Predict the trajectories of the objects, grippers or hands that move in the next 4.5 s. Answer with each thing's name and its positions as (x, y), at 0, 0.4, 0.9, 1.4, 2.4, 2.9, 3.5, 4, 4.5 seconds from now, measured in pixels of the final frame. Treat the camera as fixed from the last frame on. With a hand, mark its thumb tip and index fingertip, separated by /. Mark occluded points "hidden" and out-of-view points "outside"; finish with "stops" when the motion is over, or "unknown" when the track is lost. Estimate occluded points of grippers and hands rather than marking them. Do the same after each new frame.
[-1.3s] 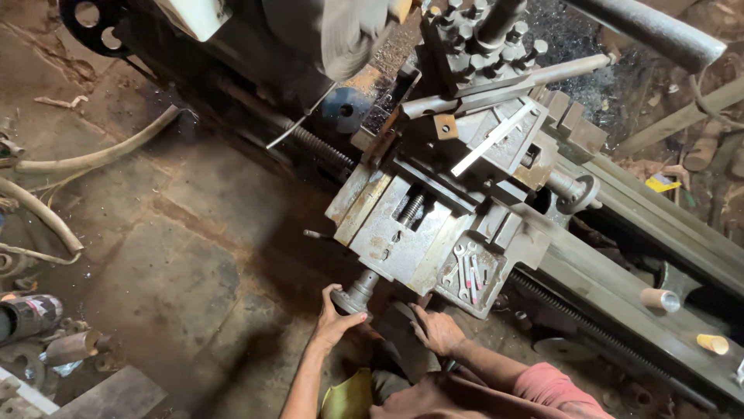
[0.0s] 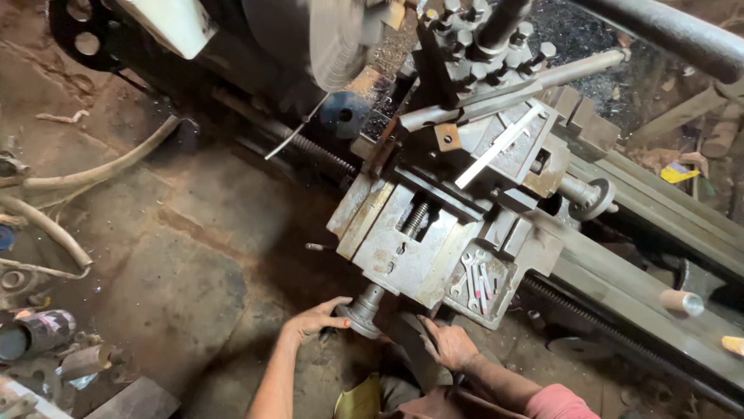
left hand: (358, 321)/(362, 295) (368, 330)/(355, 294) (379, 330)/(347, 300) (376, 324)/(323, 293) (384, 328)/(350, 305) (381, 320)/(351, 304) (375, 318)/(325, 297) (356, 309)/(360, 301) (354, 320)/(358, 296)

